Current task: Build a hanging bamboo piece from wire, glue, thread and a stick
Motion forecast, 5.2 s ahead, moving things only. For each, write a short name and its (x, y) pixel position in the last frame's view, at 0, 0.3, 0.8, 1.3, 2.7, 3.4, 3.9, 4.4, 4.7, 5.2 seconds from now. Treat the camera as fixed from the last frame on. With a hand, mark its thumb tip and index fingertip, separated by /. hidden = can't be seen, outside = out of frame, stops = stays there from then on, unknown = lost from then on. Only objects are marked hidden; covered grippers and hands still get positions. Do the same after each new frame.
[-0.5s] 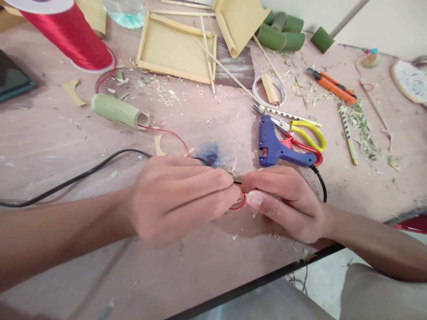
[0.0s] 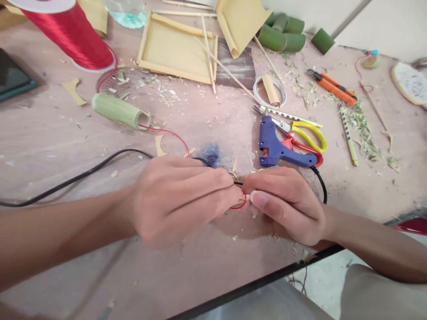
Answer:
orange utility knife: (335, 87) (335, 87) (335, 87) (335, 87) (335, 87) (335, 87) (336, 84) hidden (264, 200) (258, 196)
small short bamboo stick: (246, 197) (243, 199) hidden hidden (244, 197) (231, 159) (232, 187) (217, 190) (217, 200) (219, 209)
red thread strand: (185, 145) (185, 145) (187, 147) (189, 144) (183, 149) (153, 132) (174, 147) (180, 147) stops
left hand: (227, 205)/(232, 198) (229, 209)/(234, 201) (224, 219)/(233, 215) unknown
right hand: (249, 201)/(259, 216) (244, 204)/(256, 215) (245, 217)/(255, 225) (247, 210)/(251, 200) (252, 208)/(248, 199) (305, 115)/(298, 105) (325, 89)/(337, 77) (300, 163)/(297, 147) (262, 231)/(267, 185) (255, 223)/(266, 189)

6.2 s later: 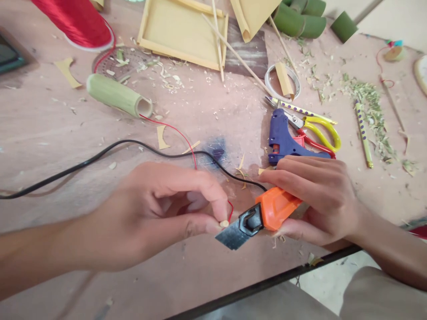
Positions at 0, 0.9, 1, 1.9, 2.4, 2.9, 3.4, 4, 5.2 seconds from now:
orange utility knife: (274, 208) (338, 105) (348, 87) (333, 105) (333, 105) (333, 105) (333, 105) (333, 105) (328, 182)
small short bamboo stick: (224, 224) (225, 202) (226, 196) (232, 214) (231, 218) (231, 224) (233, 225) (231, 224) (227, 195)
red thread strand: (191, 147) (188, 141) (188, 142) (186, 147) (189, 150) (189, 151) (189, 153) (189, 151) (181, 140)
left hand: (223, 223)/(215, 236) (230, 208)/(221, 211) (228, 201)/(223, 202) (227, 214)/(220, 226) (223, 217)/(217, 228) (223, 219)/(217, 235) (224, 219)/(219, 232) (224, 217)/(221, 230) (224, 201)/(217, 202)
right hand: (273, 234)/(261, 184) (313, 128)/(329, 113) (327, 111)/(342, 97) (241, 215)/(242, 218) (243, 223)/(242, 227) (259, 245)/(244, 237) (260, 249)/(247, 244) (243, 221)/(240, 226) (302, 197)/(298, 152)

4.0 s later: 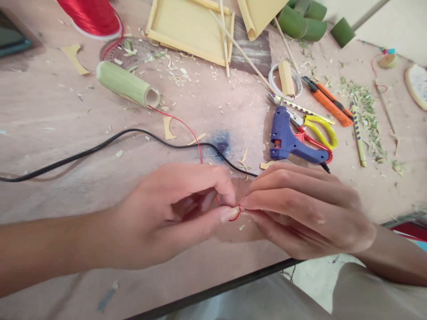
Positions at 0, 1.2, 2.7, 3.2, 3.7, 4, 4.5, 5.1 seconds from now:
orange utility knife: (330, 101) (330, 170) (267, 193) (283, 184) (308, 268) (310, 284) (282, 250) (288, 218)
small short bamboo stick: (236, 210) (233, 183) hidden (230, 192) (240, 213) (243, 206) (247, 196) (240, 191)
red thread strand: (197, 140) (191, 129) (195, 134) (193, 132) (197, 142) (191, 145) (192, 150) (192, 145)
left hand: (230, 205)/(226, 216) (231, 188)/(223, 189) (227, 202)/(231, 205) (234, 195)/(230, 197) (243, 227)/(227, 222) (249, 229)/(234, 221) (244, 218)/(235, 215) (236, 193)/(227, 219)
right hand: (248, 207)/(245, 211) (304, 184)/(301, 143) (262, 220)/(265, 195) (266, 208)/(276, 194) (253, 222)/(240, 212) (255, 227)/(233, 216) (269, 206)/(257, 200) (262, 196)/(260, 184)

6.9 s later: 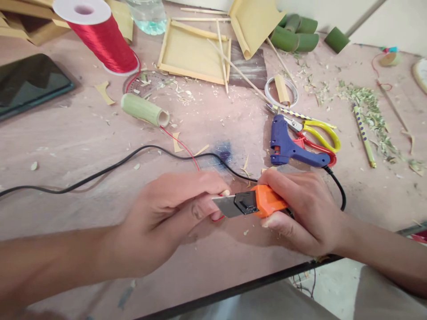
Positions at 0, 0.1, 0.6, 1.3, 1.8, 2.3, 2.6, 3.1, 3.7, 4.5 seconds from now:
orange utility knife: (264, 200) (264, 199) (296, 155) (265, 194) (264, 197) (264, 199) (264, 198) (267, 197) (265, 194) (265, 192)
small short bamboo stick: (225, 193) (225, 190) (216, 180) (224, 185) (226, 188) (227, 192) (227, 191) (225, 188) (228, 185) (225, 182)
red thread strand: (189, 152) (189, 152) (180, 148) (177, 152) (181, 153) (183, 154) (183, 154) (181, 151) stops
left hand: (222, 195)/(210, 226) (225, 192)/(205, 229) (223, 182)/(211, 218) (228, 190)/(221, 225) (227, 192)/(221, 227) (226, 196)/(226, 229) (226, 197)/(225, 227) (226, 195)/(212, 229) (230, 194)/(210, 225) (222, 187)/(221, 208)
right hand: (258, 220)/(270, 206) (259, 218)/(273, 205) (271, 178)/(287, 173) (260, 215)/(271, 197) (262, 218)/(270, 200) (261, 222)/(269, 204) (262, 224)/(270, 205) (266, 219)/(272, 200) (259, 216)/(267, 197) (259, 210)/(271, 194)

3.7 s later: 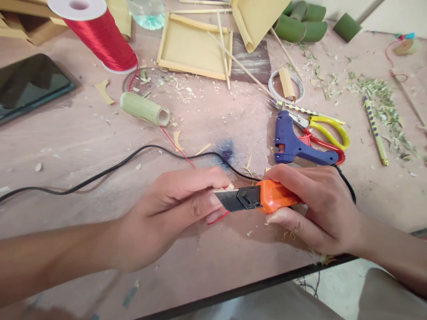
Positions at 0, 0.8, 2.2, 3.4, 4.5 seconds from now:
orange utility knife: (269, 196) (269, 193) (346, 99) stops
small short bamboo stick: (230, 187) (227, 183) (229, 188) (238, 220) (240, 223)
red thread strand: (181, 152) (180, 149) (181, 151) (190, 160) (191, 162)
left hand: (232, 197)/(211, 228) (224, 188)/(223, 211) (228, 192)/(219, 220) (242, 230)/(229, 247) (241, 232)/(231, 248)
right hand: (262, 219)/(271, 198) (263, 213)/(275, 195) (321, 102)/(322, 78) (254, 220)/(246, 223) (252, 221)/(249, 227)

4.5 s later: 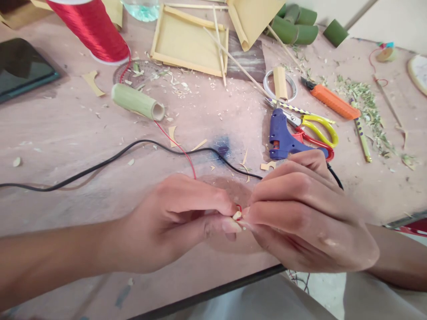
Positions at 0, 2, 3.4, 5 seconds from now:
small short bamboo stick: (237, 215) (226, 192) hidden hidden
red thread strand: (187, 156) (184, 153) (179, 156) (174, 158)
left hand: (238, 224)/(228, 240) (228, 205)/(218, 221) (241, 198)/(226, 229) (242, 214)/(231, 248)
right hand: (249, 213)/(246, 218) (247, 206)/(251, 213) (253, 204)/(248, 201) unknown

